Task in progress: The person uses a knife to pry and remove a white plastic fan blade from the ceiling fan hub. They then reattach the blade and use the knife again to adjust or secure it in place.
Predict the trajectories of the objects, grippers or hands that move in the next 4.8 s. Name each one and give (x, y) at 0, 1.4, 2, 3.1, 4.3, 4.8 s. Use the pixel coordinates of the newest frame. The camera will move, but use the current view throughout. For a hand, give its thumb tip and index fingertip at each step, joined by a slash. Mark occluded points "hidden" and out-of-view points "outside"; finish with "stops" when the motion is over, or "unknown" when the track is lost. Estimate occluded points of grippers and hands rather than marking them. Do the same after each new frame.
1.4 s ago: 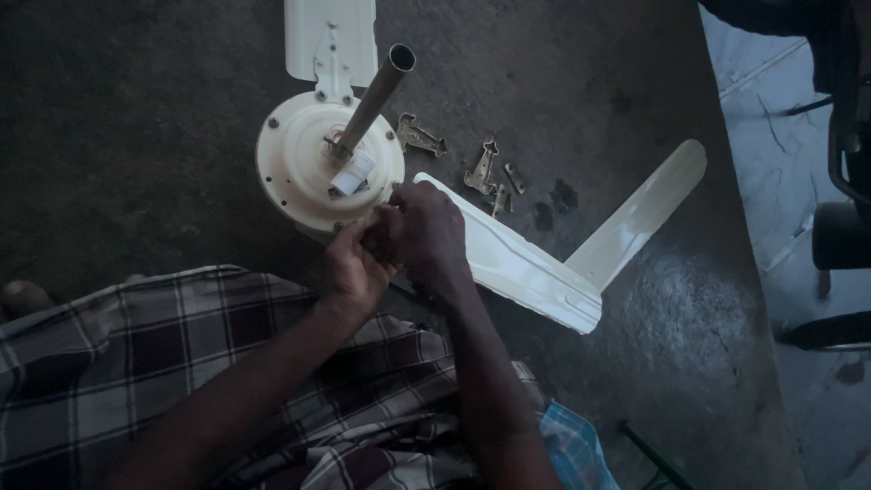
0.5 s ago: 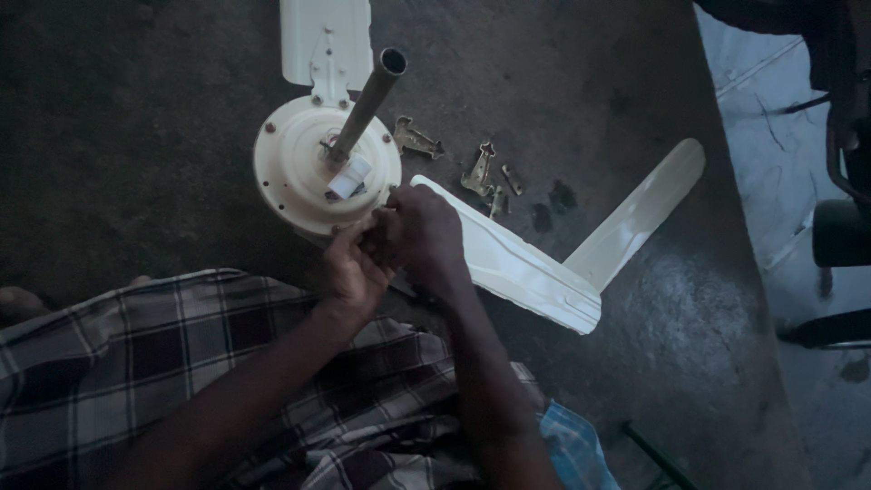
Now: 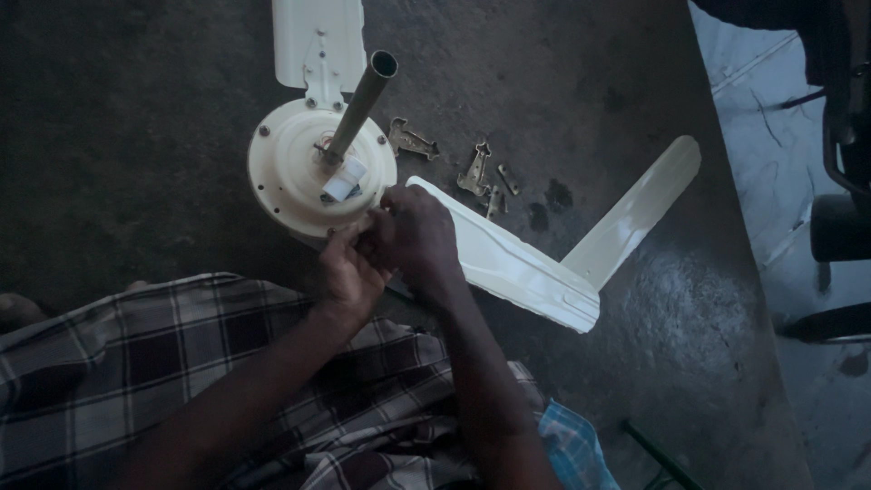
small metal screw: hidden hidden (460, 180) hidden (443, 170) (443, 170)
left hand: (352, 220)/(376, 214) (357, 226)/(376, 220) (370, 224)/(380, 215) (390, 218)/(395, 210) stops
right hand: (375, 217)/(380, 207) (457, 180)/(452, 173) (451, 179)/(448, 168) (387, 193)/(386, 181) stops

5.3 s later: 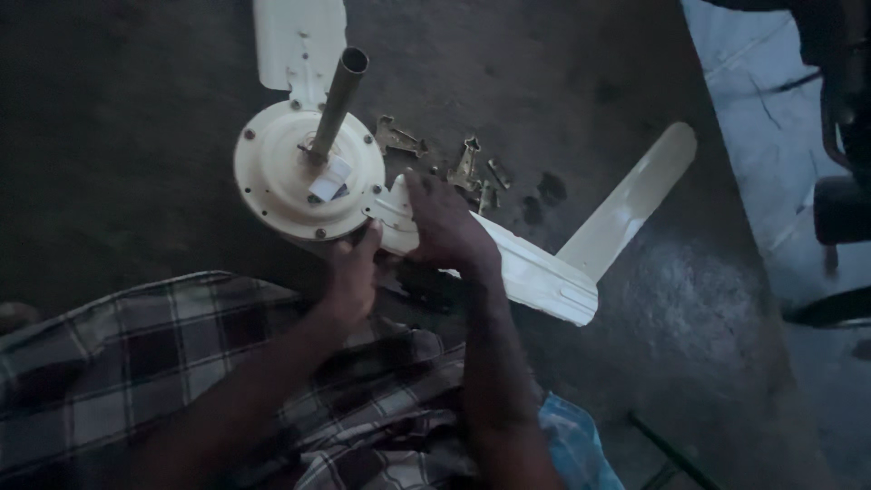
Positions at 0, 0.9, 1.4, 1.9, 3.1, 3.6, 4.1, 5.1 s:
left hand: (378, 225)/(382, 217) (372, 201)/(367, 199) (372, 205)/(381, 178) (366, 205)/(380, 170) (366, 204)/(381, 169) (365, 209)/(383, 172) (369, 211)/(390, 174) (365, 203)/(375, 176)

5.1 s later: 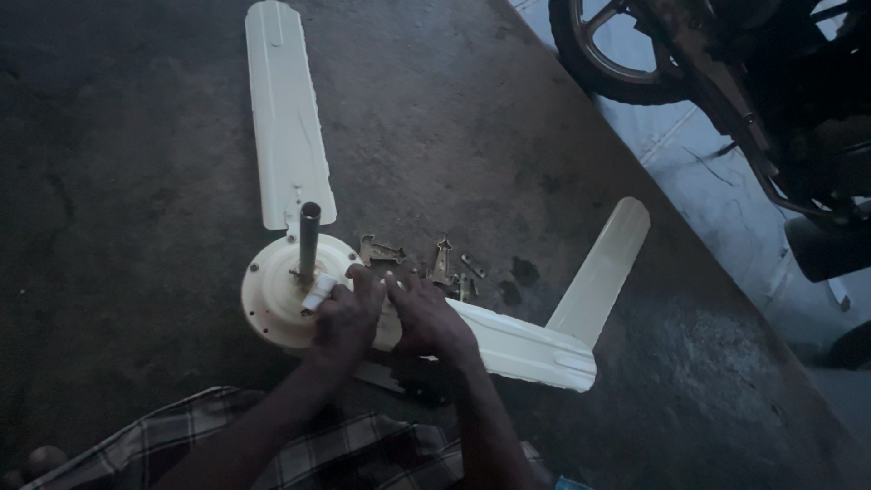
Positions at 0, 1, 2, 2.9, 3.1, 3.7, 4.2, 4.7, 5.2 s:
white fan blade: (491, 343) (491, 344) (485, 335) (479, 329) stops
left hand: (361, 302)/(366, 277) (359, 301)/(358, 282) (356, 303)/(358, 279) (359, 297)/(359, 282) (360, 294)/(361, 277) (360, 299)/(363, 280) (359, 295)/(357, 271) (357, 301)/(357, 276) (359, 294)/(345, 265)
right hand: (394, 357)/(389, 274) (393, 357)/(389, 278) (396, 356)/(384, 278) (394, 352)/(385, 268) (393, 352)/(385, 266) (382, 348)/(386, 266) (370, 354)/(388, 272) stops

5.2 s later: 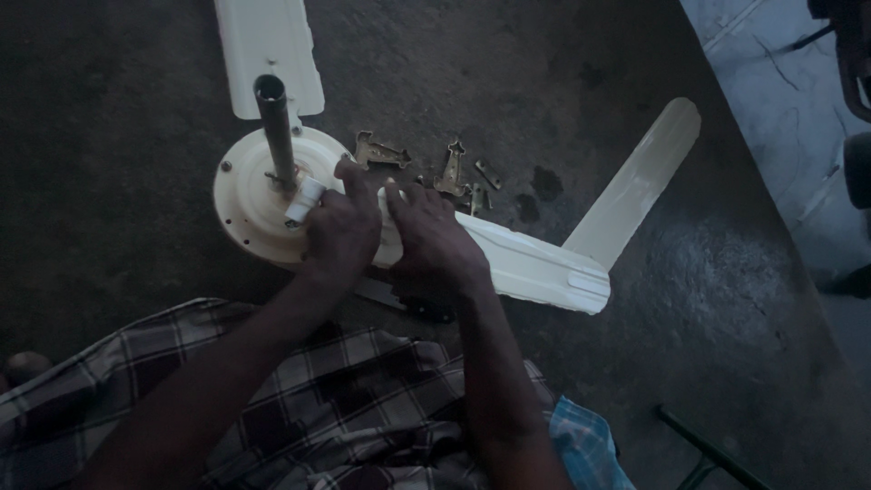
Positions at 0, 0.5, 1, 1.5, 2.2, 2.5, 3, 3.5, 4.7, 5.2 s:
white fan blade: (497, 259) (496, 259) (496, 257) (497, 256) (525, 257) (527, 264) (588, 222) (579, 206) (526, 220) (526, 220)
left hand: (359, 207)/(342, 173) (399, 190)/(378, 166) (402, 171)/(393, 168) (406, 170)/(395, 168) (403, 256)/(385, 252) (424, 236)/(433, 237) (473, 263)/(476, 256) (507, 273)/(501, 256) (348, 211)/(275, 166) (325, 166)/(280, 144)
right hand: (378, 278)/(388, 184) (379, 272)/(386, 205) (392, 271)/(389, 201) (393, 273)/(390, 198) (432, 273)/(425, 184) (436, 280)/(429, 191) (474, 249)/(496, 173) (419, 246)/(406, 182) (368, 221)/(367, 198) (353, 236)/(369, 209)

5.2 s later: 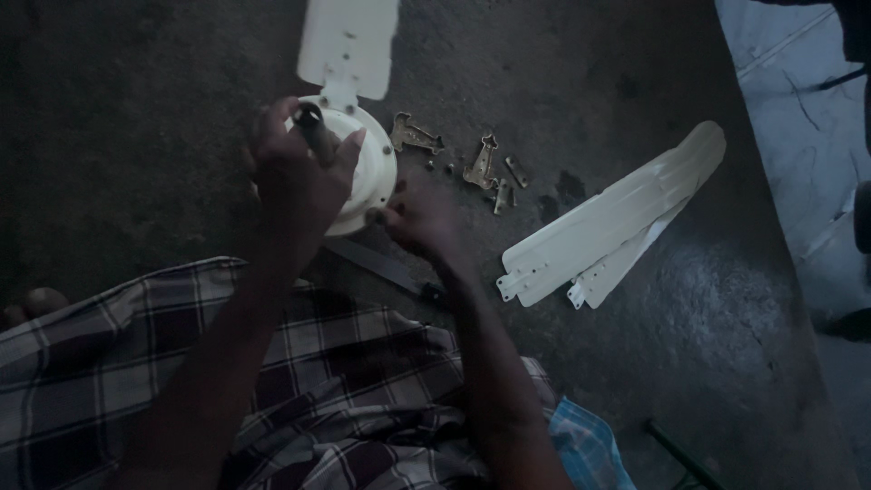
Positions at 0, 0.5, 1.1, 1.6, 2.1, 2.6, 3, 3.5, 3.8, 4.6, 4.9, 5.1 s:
black-handled knife: (391, 271) (391, 271) (383, 267) (380, 265) (395, 257) (425, 255) (432, 247) (439, 224) (451, 211) (481, 187) (466, 180) (459, 176)
left hand: (356, 142)/(314, 113) (333, 135)/(310, 95) (350, 151)/(341, 125) (354, 160)/(353, 130) (341, 203)/(315, 174) (409, 275)/(421, 252) (407, 259)/(409, 255) (424, 255)/(421, 245) (451, 374)/(459, 361) (396, 286)/(387, 287) (411, 243)/(403, 250) (408, 238)/(401, 229)
right hand: (370, 216)/(388, 192) (359, 241)/(367, 228) (414, 278)/(418, 275) (418, 266)/(422, 270) (432, 268)/(436, 267) (456, 277)/(454, 267) (473, 256)/(470, 241) (501, 216)/(496, 179) (540, 202)/(553, 165) (572, 191)/(603, 153) (545, 191)/(583, 151) (531, 185)/(573, 149)

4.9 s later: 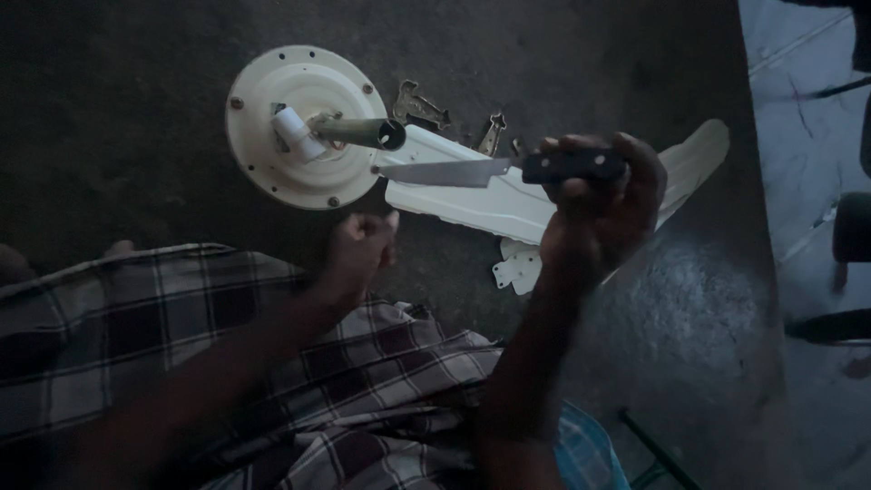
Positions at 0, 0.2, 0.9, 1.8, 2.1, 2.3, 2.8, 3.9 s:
black-handled knife: (501, 169) (495, 165) (472, 173) (455, 181) (450, 183) (444, 186) (430, 198) (454, 176)
left hand: (402, 220)/(390, 226) (398, 213)/(389, 203) (382, 192)/(384, 178) (385, 195)/(384, 182) (384, 195)/(383, 182) (383, 194)/(381, 181) (383, 194)/(381, 181) (391, 196)/(389, 183)
right hand: (574, 186)/(619, 146) (560, 178)/(608, 143) (522, 177)/(570, 143) (535, 206)/(547, 176) (519, 209)/(534, 174) (512, 204)/(518, 173) (476, 220)/(483, 196) (503, 196)/(551, 160)

